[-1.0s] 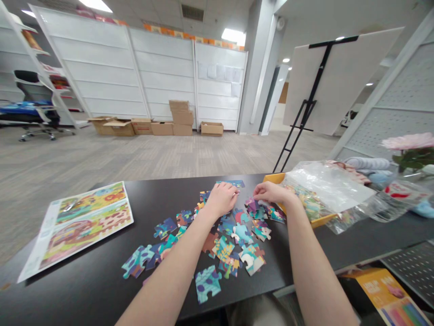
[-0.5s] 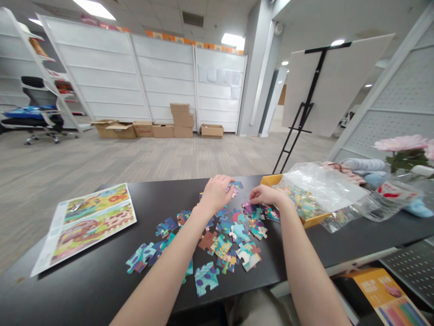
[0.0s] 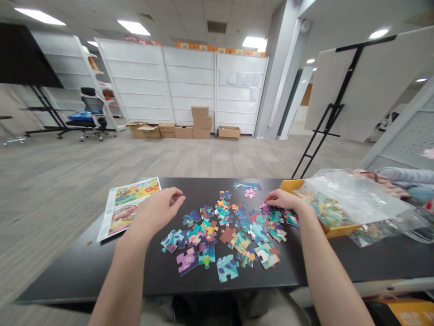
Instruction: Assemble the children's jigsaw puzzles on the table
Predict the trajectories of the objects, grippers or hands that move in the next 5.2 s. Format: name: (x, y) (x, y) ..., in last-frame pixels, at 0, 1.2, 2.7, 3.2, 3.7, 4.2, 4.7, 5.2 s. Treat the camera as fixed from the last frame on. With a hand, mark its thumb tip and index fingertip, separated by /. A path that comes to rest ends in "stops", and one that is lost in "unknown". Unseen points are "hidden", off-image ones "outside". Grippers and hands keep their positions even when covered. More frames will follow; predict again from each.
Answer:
purple and pink puzzle piece: (186, 261) (196, 236) (262, 193) (260, 193) stops
left hand: (183, 197)/(182, 197) (196, 245)/(199, 231) (224, 211)/(224, 209) (226, 211)/(226, 210) (225, 213)/(225, 211) (226, 214)/(228, 211) (227, 215)/(227, 212) (228, 217)/(226, 217)
right hand: (266, 204)/(266, 205) (262, 201)/(268, 202) (262, 189)/(265, 191) (262, 188)/(262, 188) (257, 194)/(257, 190) (258, 193)/(257, 191) stops

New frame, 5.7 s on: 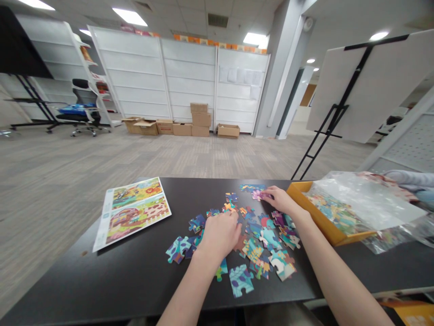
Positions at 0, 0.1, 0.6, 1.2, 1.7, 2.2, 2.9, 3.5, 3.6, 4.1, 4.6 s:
dark purple corner puzzle piece: (278, 218) (278, 218) (278, 218) (278, 218) (278, 218) (278, 219) (270, 203) stops
right hand: (263, 197)/(260, 195) (263, 197)/(259, 195) (263, 195)/(259, 194) (265, 196)/(261, 193) (274, 205)/(275, 202) (282, 227)/(280, 219) (268, 202)/(267, 197) (271, 210)/(268, 200) (272, 210)/(269, 200) (270, 208)/(268, 200) (273, 202)/(271, 201)

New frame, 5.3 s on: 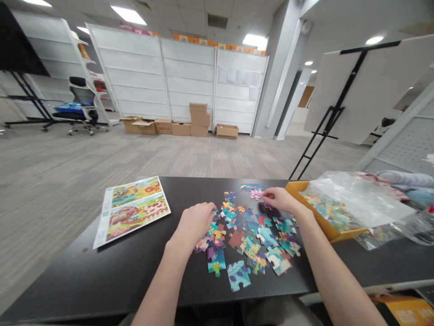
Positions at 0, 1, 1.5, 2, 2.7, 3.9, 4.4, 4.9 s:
dark blue patterned puzzle piece: hidden (239, 218) (245, 215) (246, 212) (273, 187) (245, 192) stops
left hand: (210, 213)/(214, 212) (216, 214)/(216, 214) (222, 215)/(221, 215) (226, 216)/(226, 213) (246, 233)/(245, 229) (256, 236)/(249, 231) (253, 239)/(248, 231) (254, 239)/(249, 230)
right hand: (263, 199)/(262, 201) (232, 232)/(235, 219) (240, 231)/(237, 217) (238, 223)/(236, 214) (269, 190)/(268, 188) (250, 193)/(247, 189) (244, 200)/(243, 192) (244, 200)/(242, 192)

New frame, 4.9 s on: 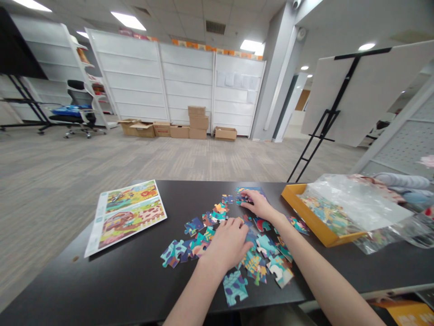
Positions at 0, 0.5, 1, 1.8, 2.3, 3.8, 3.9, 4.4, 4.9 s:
teal and pink puzzle piece: hidden hidden hidden hidden (201, 227) (233, 210) (233, 211) (235, 202) (264, 202)
left hand: (252, 244)/(247, 235) (252, 243)/(247, 235) (252, 243)/(247, 234) (212, 215)/(216, 212) (205, 233)/(202, 231) (233, 211)/(232, 209) (231, 209)/(232, 213) (233, 211)/(231, 203) (244, 237)/(243, 233)
right hand: (242, 204)/(240, 195) (243, 201)/(240, 192) (245, 200)/(242, 198) (266, 224)/(265, 216) (262, 230)/(265, 225) (231, 219)/(235, 218) (235, 212)/(237, 215) (242, 210)/(242, 204) (263, 197)/(264, 197)

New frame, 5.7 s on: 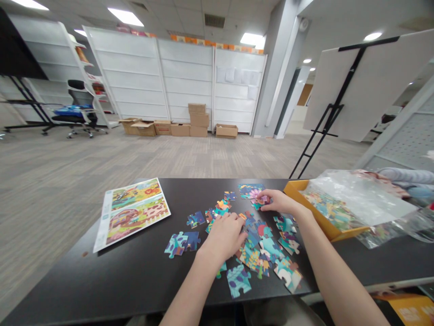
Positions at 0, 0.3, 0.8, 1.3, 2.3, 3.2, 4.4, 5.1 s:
teal and white puzzle piece: (219, 212) (219, 212) (219, 212) (219, 212) (219, 212) (225, 213) (188, 204) (188, 204)
left hand: (246, 233)/(243, 230) (246, 234)/(243, 229) (245, 233)/(243, 230) (245, 233)/(243, 229) (199, 211)/(200, 208) (223, 218)/(223, 210) (249, 245)/(250, 231) (266, 259)/(260, 247)
right hand: (261, 209)/(258, 200) (261, 206)/(260, 202) (262, 207)/(256, 203) (264, 206)/(256, 203) (265, 202)/(256, 198) (261, 206)/(256, 199) (281, 218)/(282, 210) (287, 243)/(295, 241)

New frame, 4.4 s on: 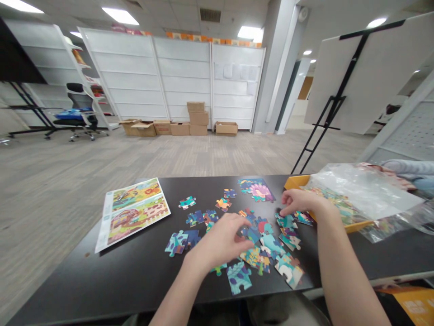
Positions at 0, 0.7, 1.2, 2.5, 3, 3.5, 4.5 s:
teal multicolored puzzle piece: (290, 241) (294, 242) (291, 231) (258, 198) (254, 200) (252, 200) (249, 200)
left hand: (248, 242)/(249, 228) (266, 256)/(260, 243) (247, 243)/(246, 235) (232, 232)/(231, 225) (233, 233)/(233, 226) (233, 234)/(233, 227) (237, 234)/(235, 227)
right hand: (281, 214)/(283, 206) (287, 239)/(296, 237) (288, 228)/(290, 227) (259, 192)/(257, 191) (255, 203)/(253, 195) (255, 205)/(251, 194) (250, 197)/(252, 195)

